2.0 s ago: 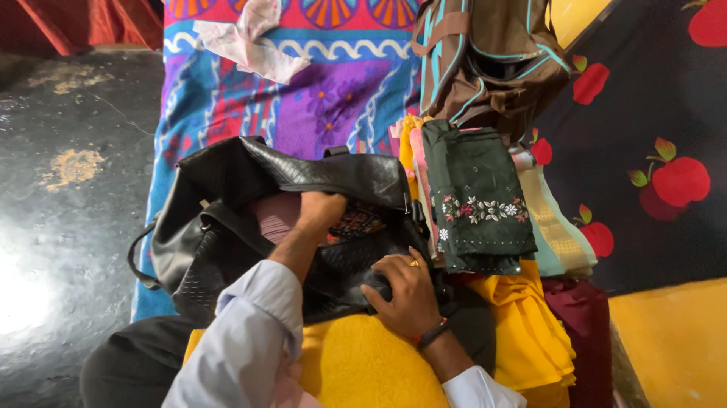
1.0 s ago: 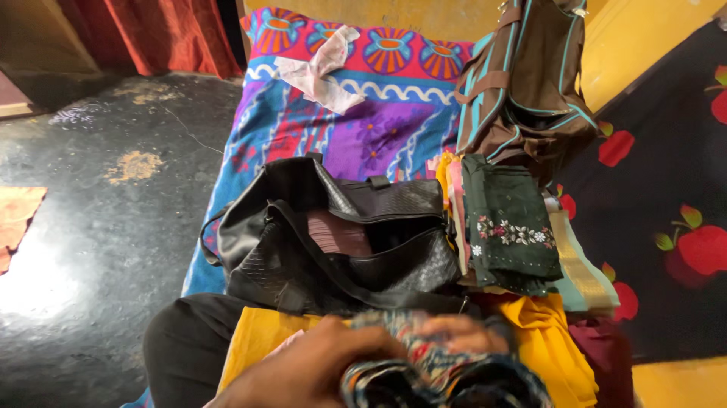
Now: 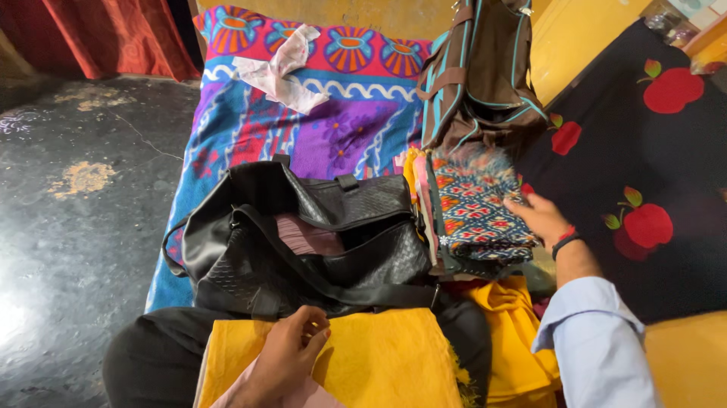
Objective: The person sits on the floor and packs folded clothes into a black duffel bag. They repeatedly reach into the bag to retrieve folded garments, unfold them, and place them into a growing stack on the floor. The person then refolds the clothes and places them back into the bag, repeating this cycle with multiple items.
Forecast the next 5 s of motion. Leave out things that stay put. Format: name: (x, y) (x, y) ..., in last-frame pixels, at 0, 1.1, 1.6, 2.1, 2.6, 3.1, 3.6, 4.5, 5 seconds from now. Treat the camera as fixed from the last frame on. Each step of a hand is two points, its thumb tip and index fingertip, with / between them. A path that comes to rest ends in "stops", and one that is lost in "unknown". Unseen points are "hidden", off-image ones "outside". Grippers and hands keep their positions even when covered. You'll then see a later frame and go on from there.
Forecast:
folded black garment: hidden hidden hidden hidden hidden hidden hidden (302, 250) (349, 241)
left hand: (327, 333)/(324, 323) (335, 350)/(329, 339) (333, 363)/(331, 324) (287, 269)/(265, 275) (262, 293)/(246, 278) (261, 279)/(245, 240) (264, 291)/(255, 241) (272, 282)/(249, 225) (291, 295)/(301, 256)
right hand: (512, 199)/(507, 201) (322, 284)/(331, 257) (331, 306)/(335, 302) (329, 302)/(342, 296) (322, 230)/(310, 213) (279, 277)/(282, 258) (264, 280)/(268, 256) (286, 260)/(287, 236) (371, 260)/(360, 214)

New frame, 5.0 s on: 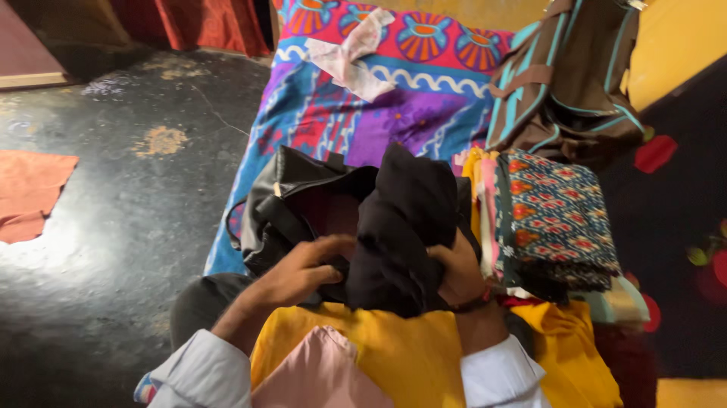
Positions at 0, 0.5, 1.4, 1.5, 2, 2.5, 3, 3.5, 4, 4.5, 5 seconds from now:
black duffel bag: (335, 221) (335, 221) (335, 221) (335, 221) (335, 221) (335, 221) (335, 221) (335, 221) (361, 238) (358, 231) (352, 232)
folded black garment: (403, 230) (436, 339) (430, 355) (430, 355) (465, 374) (570, 363) (581, 380) (577, 362) stops
left hand: (339, 274)/(352, 237) (406, 367)/(399, 299) (401, 365)/(391, 313) (401, 369)/(387, 309) (424, 397)/(422, 332) (389, 381)/(391, 344) (393, 380)/(398, 349) (392, 379)/(401, 340) (318, 185)/(320, 168) (305, 197)/(316, 165) (323, 238)/(315, 227)
right hand: (424, 253)/(419, 205) (460, 355)/(469, 303) outside/(409, 376) outside/(412, 373) outside/(486, 396) outside/(602, 391) outside (546, 379)/(583, 356) (353, 278)/(361, 283) (334, 252)/(334, 229) (361, 210)/(361, 199)

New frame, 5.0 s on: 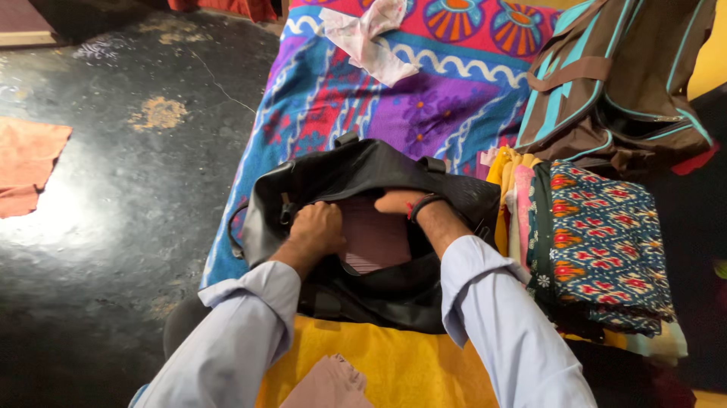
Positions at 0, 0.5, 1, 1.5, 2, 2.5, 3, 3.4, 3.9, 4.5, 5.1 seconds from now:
black duffel bag: (373, 232) (375, 233) (398, 259) stops
hot pink garment: (343, 220) (348, 216) (352, 213) (450, 259) (478, 329) (487, 390) outside (464, 390) stops
light pink ribbed garment: (373, 238) (373, 238) (373, 238) (373, 238) (373, 238) (373, 238) (373, 238) (373, 238) (373, 238) (382, 221) (371, 228)
pale peach-pink garment: (327, 385) (327, 385) (327, 385) (327, 385) (327, 385) (327, 385) (327, 385) outside outside (357, 399) (357, 399)
left hand: (339, 235)/(330, 221) (330, 218)/(325, 211) (377, 270)/(395, 233) (461, 363)/(497, 321) (439, 358)/(473, 336) (463, 400)/(486, 387) outside outside/(305, 365) (295, 396)/(260, 363) (374, 241)/(364, 231) (355, 233)/(333, 212)
right hand: (380, 201)/(380, 187) (360, 222)/(357, 195) (365, 225)/(346, 211) (459, 278)/(418, 252) (640, 385)/(560, 328) outside outside outside/(480, 374) (425, 329)/(433, 289) (390, 244)/(398, 223) (385, 253)/(381, 230)

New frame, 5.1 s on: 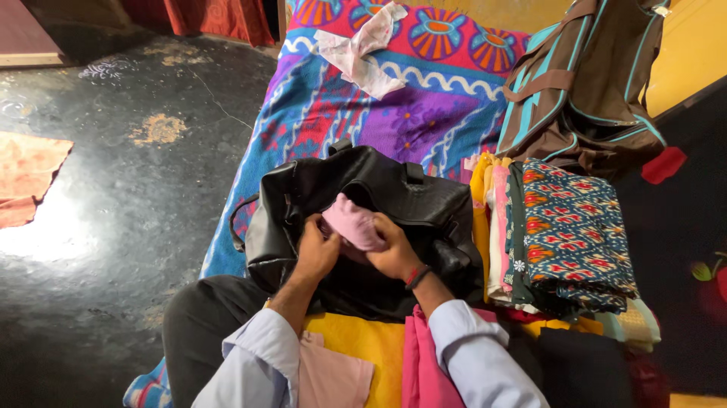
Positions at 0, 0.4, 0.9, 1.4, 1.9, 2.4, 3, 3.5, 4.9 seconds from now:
light pink ribbed garment: (353, 224) (386, 214) (394, 202) outside (593, 392) (606, 383) stops
dusty rose garment: hidden hidden hidden (352, 226) (352, 226) (352, 226) (344, 239) (359, 217) (379, 211)
left hand: (339, 231)/(319, 213) (339, 229)/(346, 216) (339, 226)/(353, 215) (360, 264)/(357, 246) (365, 269)/(363, 249) (365, 290)/(365, 251) (367, 296)/(364, 277) (340, 220)/(323, 204) (379, 253)/(376, 234)
right hand: (365, 246)/(361, 224) (402, 231)/(411, 204) (414, 228)/(441, 167) outside outside/(659, 388) (396, 314)/(387, 287) (370, 246)/(383, 224) (376, 244)/(375, 219) (397, 229)/(396, 193)

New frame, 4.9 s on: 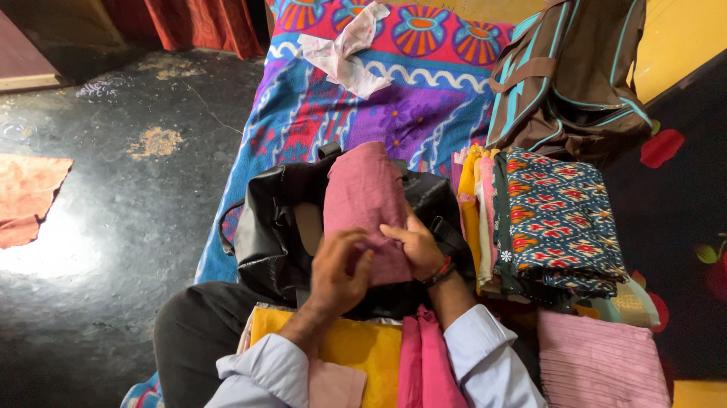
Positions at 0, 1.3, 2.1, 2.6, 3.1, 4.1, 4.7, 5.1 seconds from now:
dusty rose garment: (366, 212) (370, 233) (371, 237) (363, 215) (363, 223) (380, 221) (363, 224) (352, 216)
left hand: (368, 254)/(364, 235) (353, 245)/(336, 202) (345, 256)/(346, 213) (368, 245)/(358, 221) (363, 235)/(351, 215) (327, 238)/(325, 200) (364, 248)/(351, 218) (340, 240)/(328, 201)
right hand: (385, 229)/(383, 193) (394, 230)/(404, 190) (394, 235)/(390, 213) (369, 247)/(376, 199) (370, 252)/(375, 197) (435, 223)/(439, 196) (362, 275)/(365, 200) (380, 231)/(387, 209)

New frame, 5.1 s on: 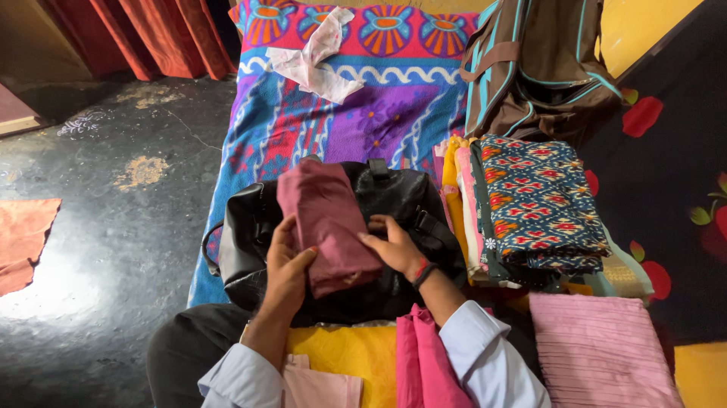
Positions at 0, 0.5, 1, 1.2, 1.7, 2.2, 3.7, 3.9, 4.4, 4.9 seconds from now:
dusty rose garment: (327, 227) (324, 222) (350, 234) (374, 216) (562, 171) (556, 190) (612, 326) stops
left hand: (316, 253)/(301, 215) (301, 239)/(260, 211) (316, 246)/(290, 213) (312, 241)/(302, 222) (345, 268)/(333, 238) (349, 272)/(343, 246) (344, 282)/(322, 263) (334, 281)/(325, 276) (331, 267)/(323, 260) (337, 255)/(327, 244)
right hand: (359, 238)/(365, 215) (360, 268)/(361, 221) (381, 257)/(372, 202) (402, 247)/(402, 181) (619, 190)/(608, 153) (608, 210)/(611, 187) (493, 359)/(489, 311) (370, 296)/(359, 273) (355, 285)/(373, 282) (359, 280)/(344, 244)

